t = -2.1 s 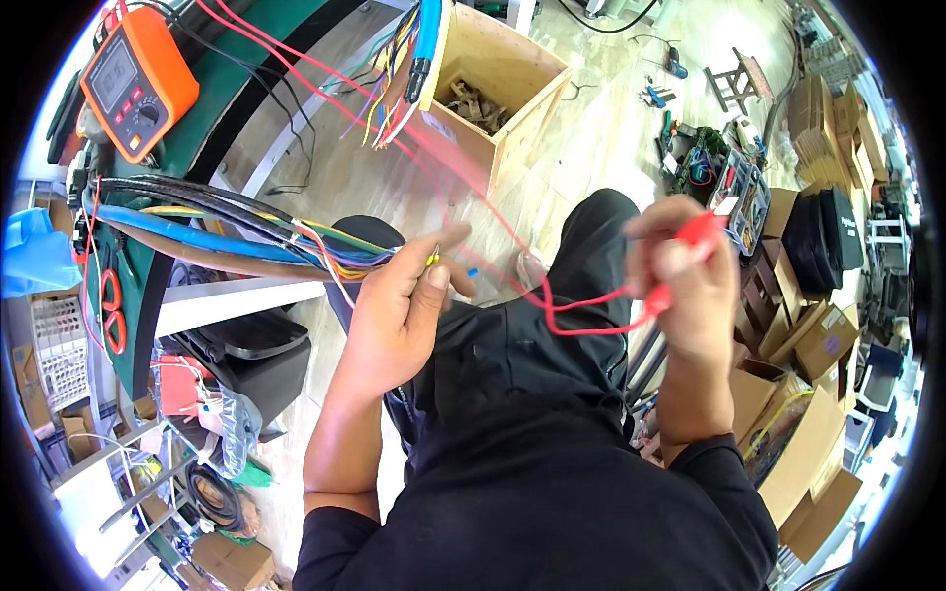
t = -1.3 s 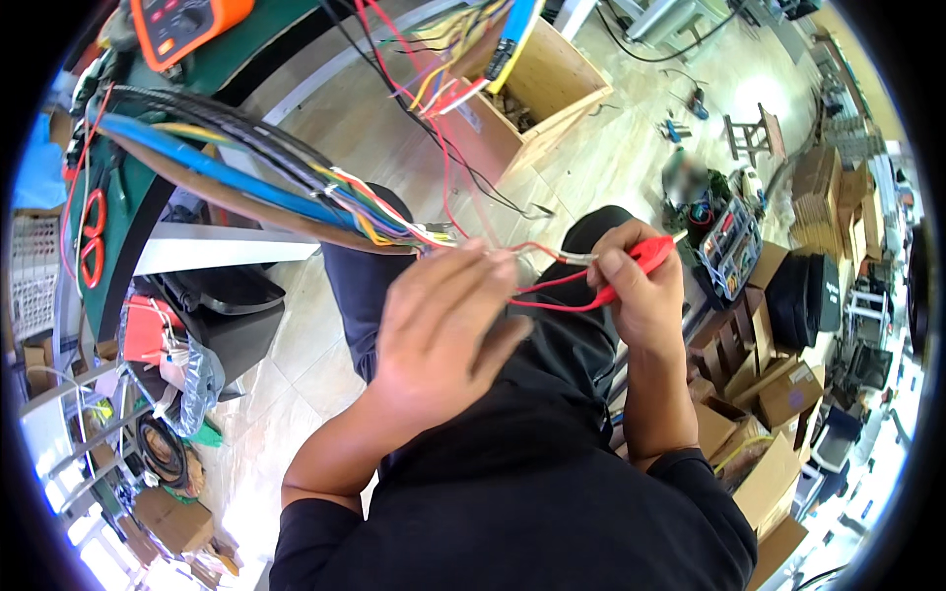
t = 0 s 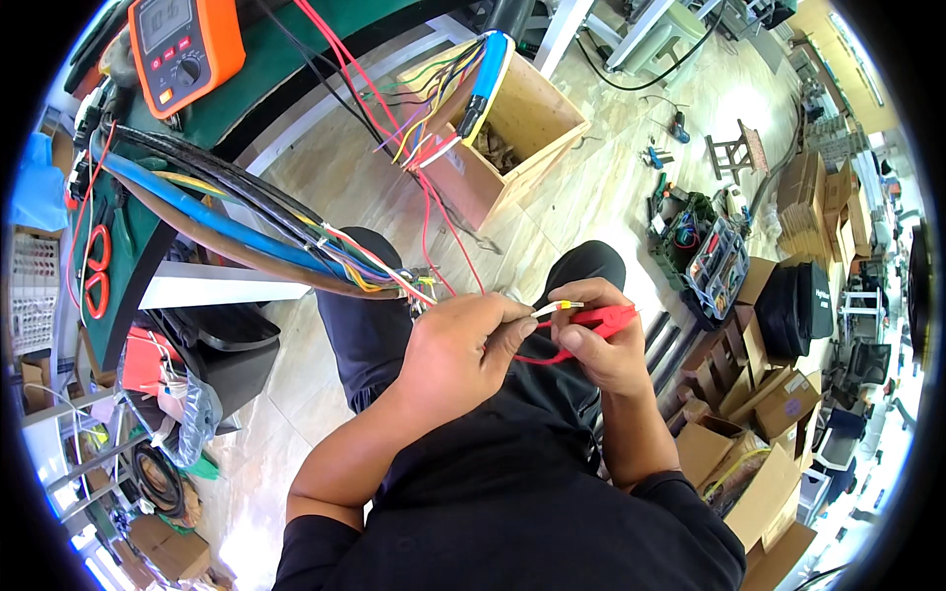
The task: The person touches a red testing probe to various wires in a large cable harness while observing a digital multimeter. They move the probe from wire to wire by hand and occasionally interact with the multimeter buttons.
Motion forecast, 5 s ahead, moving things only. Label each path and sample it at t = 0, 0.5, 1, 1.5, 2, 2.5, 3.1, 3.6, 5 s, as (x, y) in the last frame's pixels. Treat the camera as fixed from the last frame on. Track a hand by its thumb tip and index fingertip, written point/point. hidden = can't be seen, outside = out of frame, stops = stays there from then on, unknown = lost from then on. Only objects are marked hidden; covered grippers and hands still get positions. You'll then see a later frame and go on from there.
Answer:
red test clip with lead: (606, 319) (577, 312) (578, 314) (576, 316) (575, 313) (571, 313) (569, 316) (578, 294) (495, 319)
left hand: (531, 327)/(522, 319) (510, 332)/(495, 325) (514, 335)/(506, 326) (511, 341)/(505, 329) (489, 315)/(481, 311) (473, 296)/(473, 295) (443, 276)/(464, 289) (496, 330)/(489, 315) (455, 311)/(449, 294)
right hand: (563, 333)/(555, 301) (523, 320)/(524, 307) (526, 322)/(524, 305) (527, 323)/(525, 312) (527, 320)/(518, 310) (530, 315)/(522, 315) (527, 322)/(520, 325) (541, 297)/(544, 294) (473, 349)/(480, 297)

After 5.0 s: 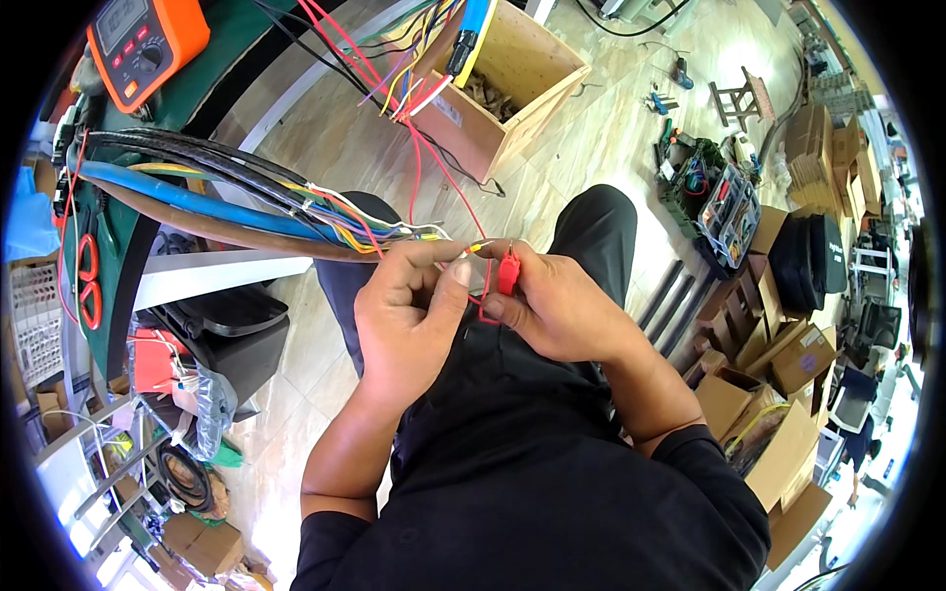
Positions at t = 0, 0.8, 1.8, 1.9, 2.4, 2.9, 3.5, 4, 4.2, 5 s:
red test clip with lead: (507, 273) (506, 281) (533, 287) stops
multicolored wire cable harness: (337, 222) (338, 223) (313, 221) (303, 215) (301, 216) (286, 215) (329, 221) (297, 215) (295, 211) (343, 222)
left hand: (462, 267)/(453, 249) (476, 273)/(469, 257) (424, 94)/(406, 94) (427, 94)/(409, 96) (411, 79)/(388, 77) (400, 84)/(398, 80) (383, 41)/(399, 31) (394, 62)/(377, 66) (377, 53)/(387, 75) (391, 56)/(392, 64)
right hand: (485, 307)/(488, 250) (494, 315)/(499, 272) (511, 314)/(525, 295) (512, 314)/(526, 296) (520, 311)/(528, 290) (519, 313)/(536, 298) stops

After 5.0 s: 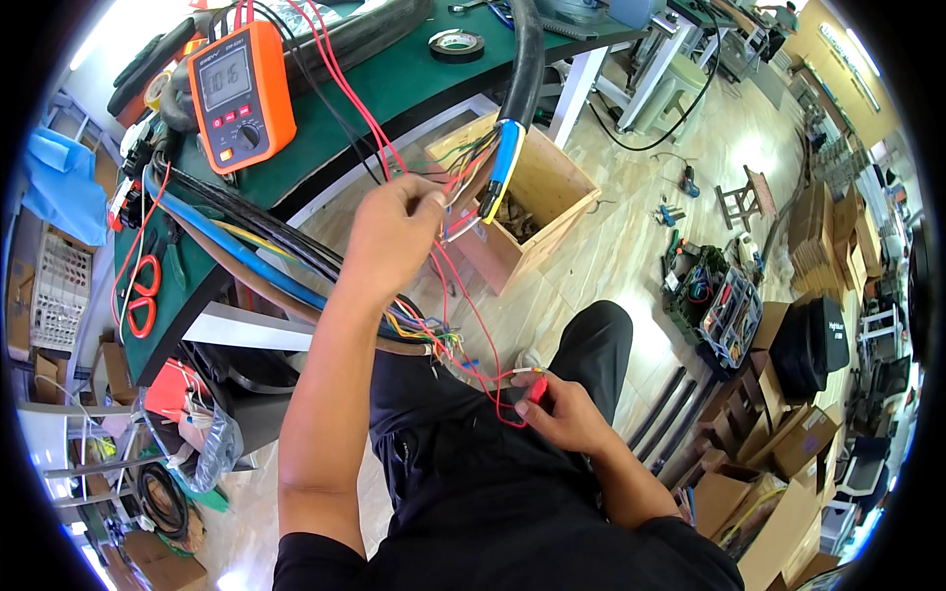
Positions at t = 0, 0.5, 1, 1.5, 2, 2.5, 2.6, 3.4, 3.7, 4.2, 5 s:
red test clip with lead: (537, 389) (533, 393) (530, 394) (530, 395) (530, 394) (532, 392) (527, 391) (469, 313) (508, 272) (449, 323) hidden
multicolored wire cable harness: (387, 318) (348, 300) (342, 298) (353, 297) (354, 295) (388, 319) (388, 321) (399, 316) (415, 324) (408, 325) (408, 315)
left hand: (439, 194)/(438, 198) (419, 207)/(419, 208) (423, 206)/(424, 216) (449, 224)/(433, 217) (449, 207)/(440, 202) (436, 193)/(454, 210) (437, 200)/(464, 209) (453, 220)/(462, 237) (473, 223)/(481, 247) (461, 232)/(466, 253) (439, 207)/(445, 214)
right hand: (519, 407)/(532, 397) (515, 412)/(529, 402) (513, 412)/(525, 400) (513, 412)/(524, 399) (514, 412)/(522, 395) (515, 411)/(528, 400) (509, 408)/(524, 397) (454, 341)/(466, 323) (489, 297)/(496, 284) (442, 351)/(466, 324) (507, 326)/(500, 328)

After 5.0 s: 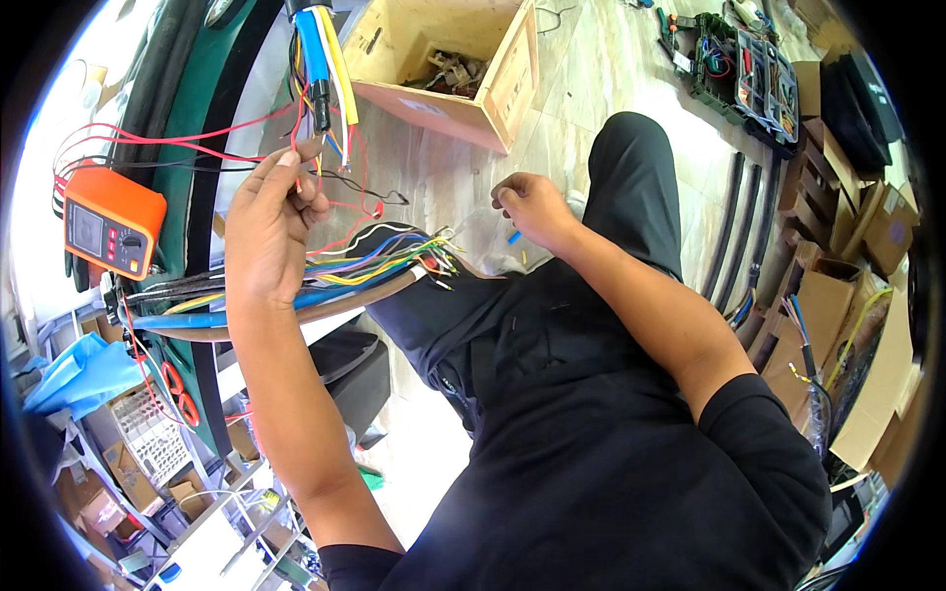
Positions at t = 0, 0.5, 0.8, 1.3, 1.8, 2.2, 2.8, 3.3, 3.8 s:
orange digital multimeter: (112, 222) (112, 222) (112, 222) (112, 222) (112, 222) (112, 222) (112, 222) (148, 132) (157, 113)
black test clip with lead: hidden hidden hidden hidden hidden hidden (523, 87) (383, 14) (425, 43)
multicolored wire cable harness: (343, 272) (353, 269) (344, 258) (350, 258) (359, 246) (357, 249) (329, 273) (299, 295) (299, 295)
left hand: (290, 152)/(315, 147) (278, 161)/(303, 165) (285, 176)/(305, 183) (305, 176)/(324, 191) (315, 180)/(334, 200) (310, 182)/(328, 191) (285, 176)/(308, 177) (197, 109)/(185, 96) (181, 145)/(114, 99)
right hand: (503, 193)/(499, 199) (491, 168)/(490, 154) (406, 106)/(406, 103) (341, 132)/(343, 132) (365, 140)/(362, 146) (376, 121)/(372, 124) (523, 76)/(520, 74) (373, 2)/(355, 10) (412, 24)/(397, 18)

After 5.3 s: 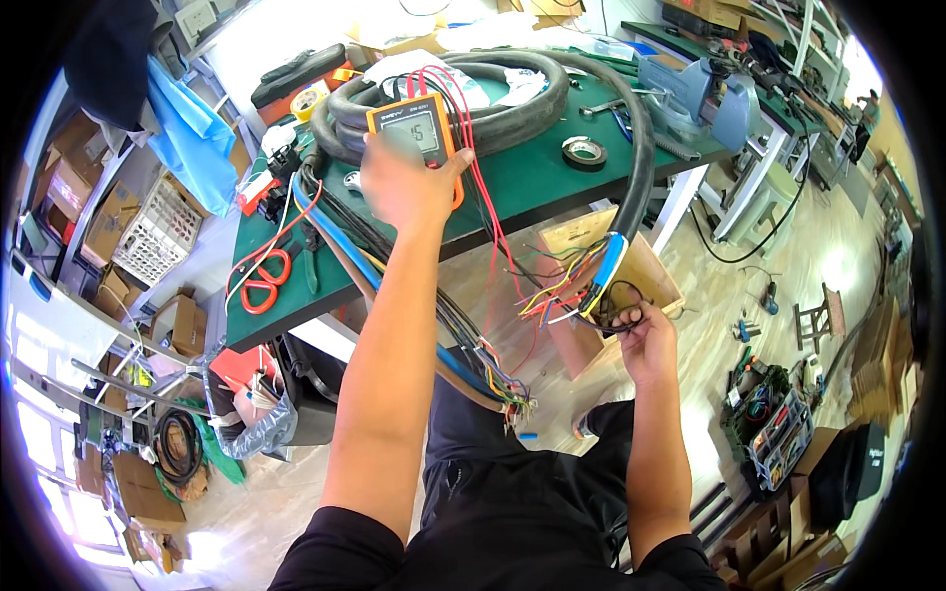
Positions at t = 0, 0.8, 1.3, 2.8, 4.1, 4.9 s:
orange digital multimeter: (415, 151) (414, 158) (428, 171) (435, 163) (393, 172) (390, 172)
black test clip with lead: (633, 316) (635, 301) (617, 239) (624, 237) (663, 274) (651, 315)
multicolored wire cable harness: (466, 362) (466, 362) (456, 343) (459, 349) (467, 357) (467, 357)
left hand: (467, 161)/(369, 142) (360, 124)/(376, 145) (399, 124)/(417, 136) (383, 130)/(395, 150) (364, 161)/(378, 178) (335, 170)/(346, 172)
right hand: (644, 303)/(630, 291) (653, 284)/(636, 275) (611, 208)/(601, 215) (625, 210)/(610, 206) (678, 250)/(651, 252) (666, 295)/(646, 296)

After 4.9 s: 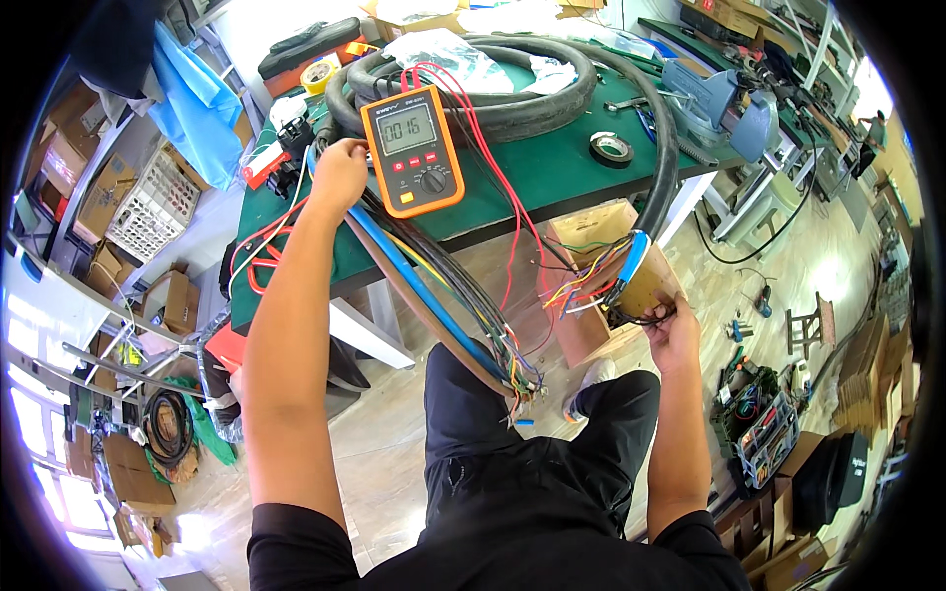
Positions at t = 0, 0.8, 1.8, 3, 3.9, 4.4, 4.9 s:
black test clip with lead: (664, 312) (607, 363) (664, 393) (745, 410) (726, 402) (720, 398) (714, 392)
multicolored wire cable harness: (492, 349) (492, 349) (492, 349) (529, 368) (541, 360) (505, 360) (479, 339)
left hand: (359, 144)/(368, 147) (611, 373)/(608, 354) (569, 446)/(578, 437) (540, 382)/(552, 359) (562, 296)/(566, 284) (563, 293)/(563, 283) (565, 300)/(564, 292)
right hand: (679, 294)/(659, 294) (607, 356)/(594, 357) (684, 381)/(665, 371) (747, 419)/(733, 396) (737, 409)/(713, 391) (729, 406)/(705, 391) (724, 400)/(698, 387)

